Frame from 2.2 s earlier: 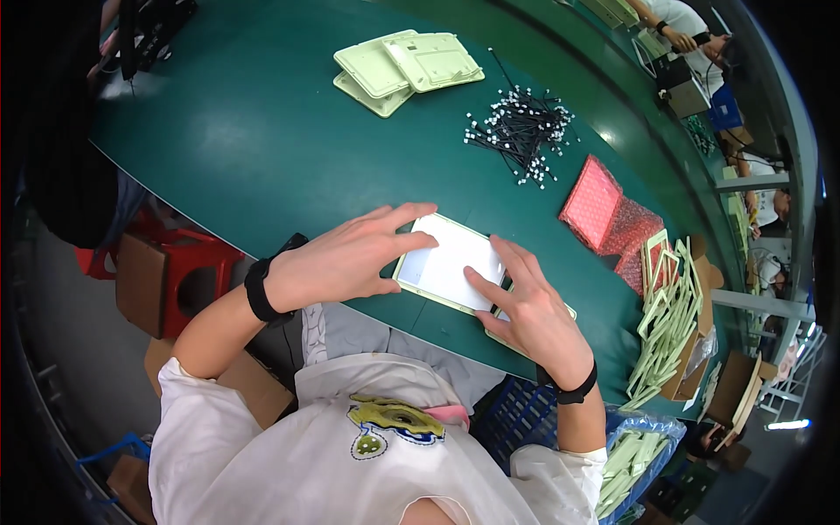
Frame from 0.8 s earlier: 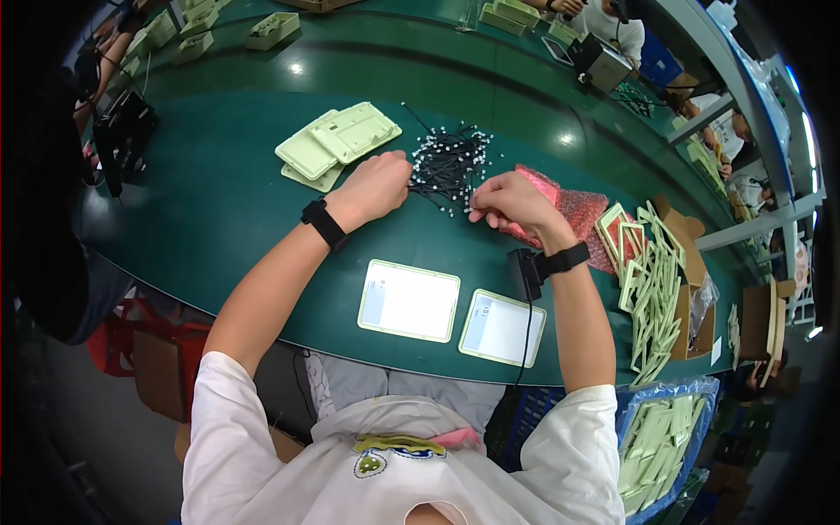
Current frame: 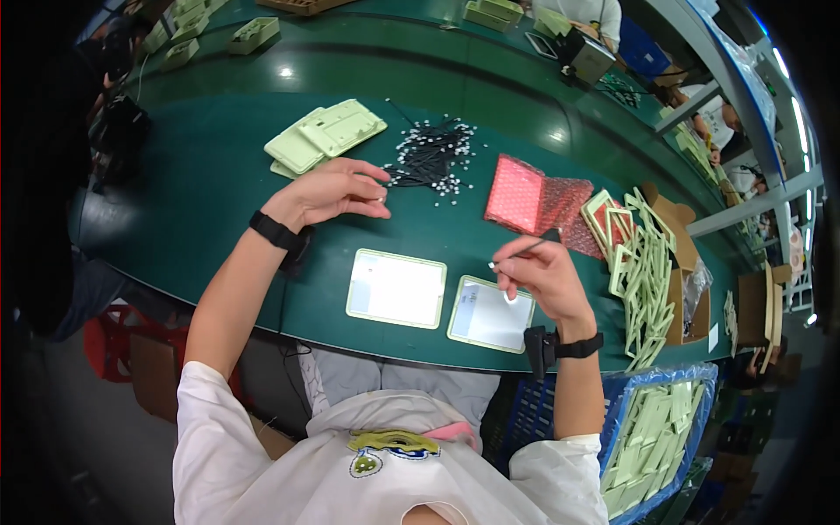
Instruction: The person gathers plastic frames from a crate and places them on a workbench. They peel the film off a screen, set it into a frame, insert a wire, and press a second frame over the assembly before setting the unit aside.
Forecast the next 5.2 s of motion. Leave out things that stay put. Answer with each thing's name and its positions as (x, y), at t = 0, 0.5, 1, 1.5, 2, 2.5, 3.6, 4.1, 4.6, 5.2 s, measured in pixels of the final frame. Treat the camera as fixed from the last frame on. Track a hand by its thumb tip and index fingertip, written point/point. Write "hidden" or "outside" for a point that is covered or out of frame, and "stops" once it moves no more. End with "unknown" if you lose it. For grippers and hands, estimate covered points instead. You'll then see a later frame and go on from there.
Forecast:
black wire with white connectors: (387, 185) (381, 212) (368, 204) (353, 206) (348, 226) (351, 247) (375, 261) (378, 264) (378, 267) (377, 273)
black wire with white connectors: (525, 248) (512, 274) (499, 289) (486, 309) (488, 304) (477, 326) (483, 314) (485, 312) (466, 285) (479, 316)
left hand: (383, 189)/(388, 180) (375, 228)/(382, 211) (378, 238)/(383, 228) (377, 238)/(382, 230) (366, 254)/(372, 251) (366, 263)/(365, 255) (364, 263)/(371, 257) (363, 265)/(372, 257) (359, 270)/(372, 253) (339, 162)/(328, 110)
right hand: (503, 266)/(501, 260) (490, 289)/(488, 289) (486, 295)/(484, 291) (484, 298)/(482, 294) (486, 298)/(485, 294) (494, 305)/(484, 295) (483, 298)/(479, 291) (482, 297)/(478, 290) (478, 303)/(471, 293) (514, 299)/(504, 272)

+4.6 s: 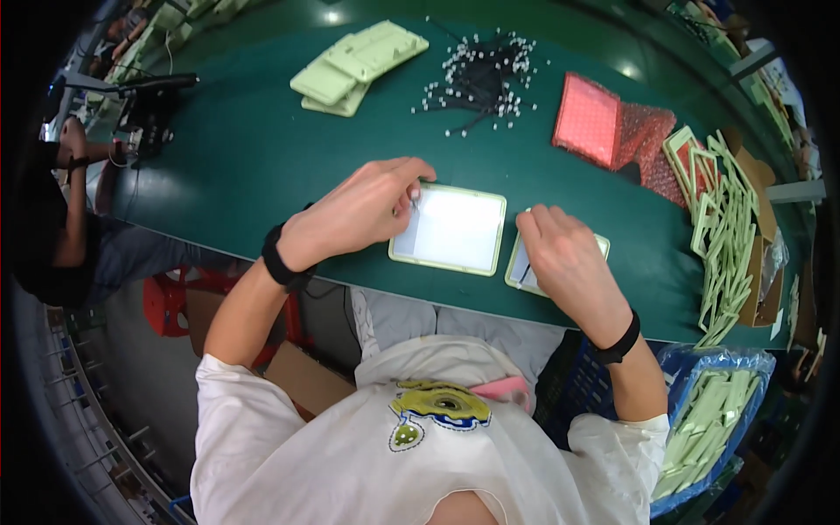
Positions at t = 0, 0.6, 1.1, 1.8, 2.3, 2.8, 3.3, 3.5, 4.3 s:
black wire with white connectors: (415, 201) (411, 209) (411, 209) (422, 200) (428, 195) (224, 143) stops
black wire with white connectors: (528, 223) (542, 264) stops
pale green plastic back cover: (377, 50) (380, 54) (368, 38) (458, 214) (442, 220) (448, 227) (447, 229) (452, 227) (282, 185)
left hand: (401, 205)/(417, 184) (379, 89)/(359, 38) (342, 89)/outside (400, 218)/(417, 177) (407, 211)/(426, 188) (397, 260)/(412, 200) (399, 259)/(415, 199) (414, 260)/(430, 188) (281, 221)/(286, 141)
right hand: (544, 246)/(535, 233) (586, 245)/(575, 210) (556, 187)/(573, 128) (498, 264)/(482, 184) (480, 267)/(457, 195) (477, 273)/(456, 209) (481, 276)/(459, 212) (479, 274)/(455, 209) (390, 80)/(377, 66)

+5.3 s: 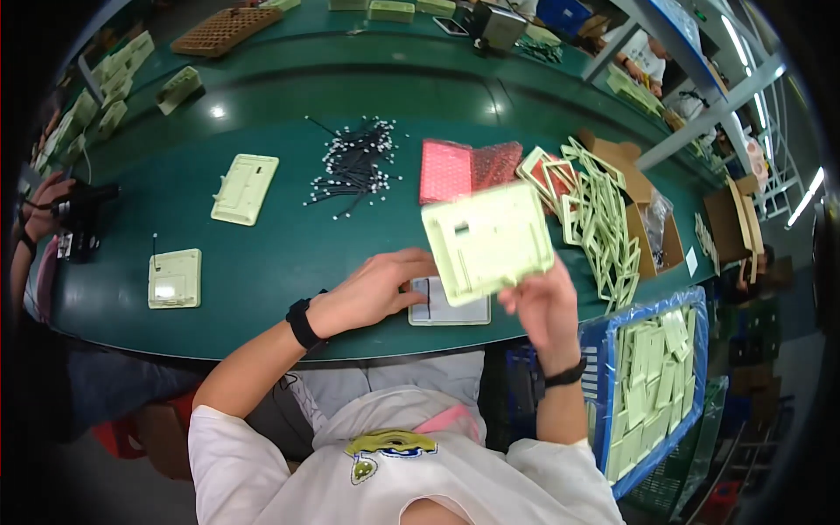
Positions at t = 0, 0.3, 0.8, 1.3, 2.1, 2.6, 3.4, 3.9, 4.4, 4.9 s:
black wire with white connectors: (428, 297) (432, 292) (186, 276) stops
pale green plastic back cover: (488, 241) (460, 302) (454, 294) (459, 296) (459, 302) (421, 299) (229, 279) stops
left hand: (421, 295)/(440, 274) (428, 291)/(443, 282) (410, 302)/(426, 255) (419, 334)/(444, 276) (423, 335)/(445, 268) (418, 334)/(442, 270) (240, 312)/(249, 240) (456, 191)/(445, 164) (457, 210)/(451, 175) (463, 250)/(464, 229)
right hand: (529, 275)/(514, 237) (496, 335)/(483, 302) (482, 316)/(471, 299) (488, 325)/(498, 294) (491, 332)/(483, 284) (448, 331)/(442, 278) (459, 195)/(469, 180) (559, 204)/(565, 199) (624, 267)/(639, 260) (620, 275)/(634, 266)

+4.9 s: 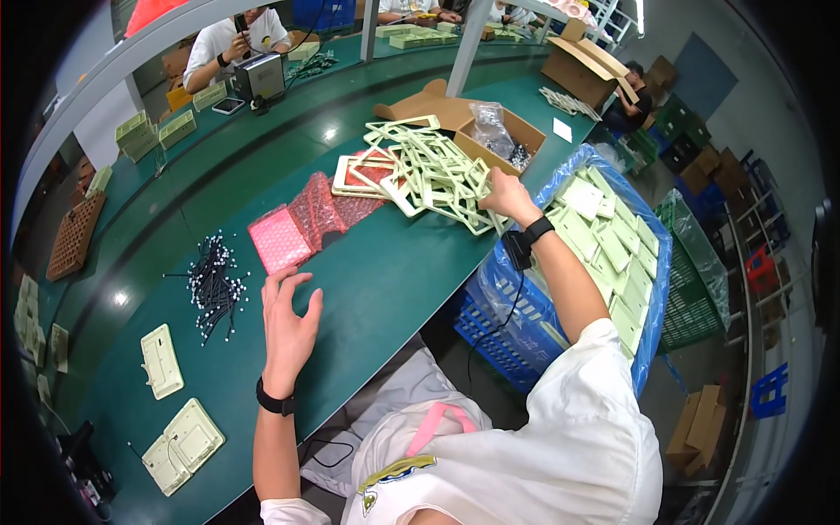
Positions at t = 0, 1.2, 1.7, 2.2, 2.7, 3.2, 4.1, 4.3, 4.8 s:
pale green plastic frame: hidden (285, 360) (268, 394) stops
pale green plastic frame: hidden (332, 307) (317, 332) (328, 332) (346, 335) stops
pink bubble wrap: (308, 222) (308, 222) (308, 222) (308, 222) (301, 224) (306, 221) (294, 224) (288, 221) (308, 257)
white screen panel: hidden hidden hidden hidden hidden (278, 213) (299, 218) (317, 205) (326, 250)
white screen panel: hidden hidden hidden hidden hidden hidden (301, 217) (320, 204) (331, 249)
left hand: (316, 295)/(306, 279) (258, 371)/(262, 355) (253, 396)/(238, 379) (290, 417)/(256, 372) (295, 245)/(271, 236) (283, 238)/(269, 237) (285, 241)/(297, 237) (270, 242)/(283, 237) (303, 255)/(271, 229)
right hand: (486, 200)/(495, 181) (342, 281)/(334, 270) (373, 342)/(362, 344) (352, 352)/(321, 317) (318, 223)/(318, 207) (331, 211)/(327, 206) (288, 228)/(292, 218) (315, 209)/(311, 204) (338, 260)/(307, 243)

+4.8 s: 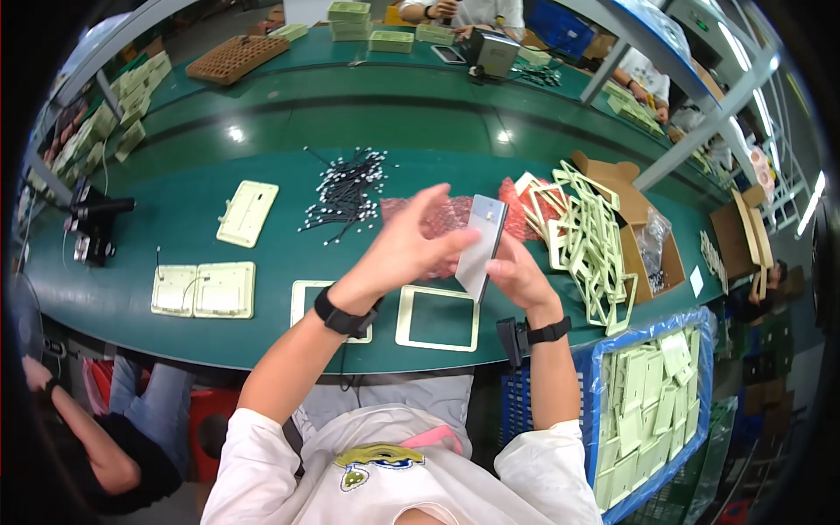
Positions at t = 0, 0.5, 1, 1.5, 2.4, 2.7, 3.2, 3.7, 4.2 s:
white screen panel: (480, 244) (410, 262) (399, 281) (365, 253) (377, 392) (380, 395) (388, 397) (385, 398) (375, 375)
white screen panel: (486, 247) (417, 264) (403, 285) (459, 348) (442, 315) (440, 329) (437, 332) stops
left hand: (459, 233)/(444, 189) (406, 234)/(408, 207) (394, 231)/(415, 239) (365, 218)/(389, 231) (395, 402)/(390, 360) (394, 400)/(392, 360) (404, 403)/(395, 364) (400, 406)/(394, 365) (393, 381)/(381, 334)
right hand: (490, 262)/(465, 224) (413, 289)/(409, 243) (416, 319)/(370, 287) (428, 375)/(424, 303) (439, 341)/(419, 289) (436, 361)/(410, 316) (433, 366)/(410, 320) (435, 360)/(421, 317) (429, 368)/(417, 316)

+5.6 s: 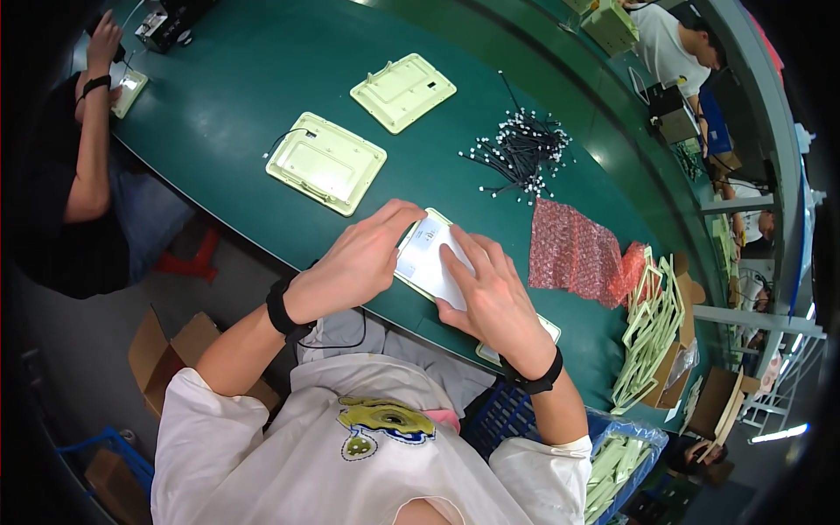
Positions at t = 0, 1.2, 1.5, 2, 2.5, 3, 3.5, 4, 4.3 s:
black wire with white connectors: hidden hidden hidden (501, 171) (488, 181) (445, 191) (427, 203) (428, 218) (427, 215)
black wire with white connectors: hidden hidden (499, 190) (528, 203) (561, 243) (579, 322) (555, 348) (557, 331) (540, 319)
left hand: (393, 246)/(425, 214) (416, 243)/(437, 222) (476, 188)/(474, 177) (477, 196)/(474, 185) (474, 198)/(473, 199) (436, 226)/(441, 219) (425, 223)/(429, 218) stops
right hand: (449, 303)/(451, 251) (512, 211)/(521, 221) (496, 185)/(501, 203) (520, 211)/(514, 211) (554, 251)/(548, 246) (546, 331)/(539, 325) (535, 332)/(532, 324) (531, 332)/(534, 322) (525, 321)/(530, 313)

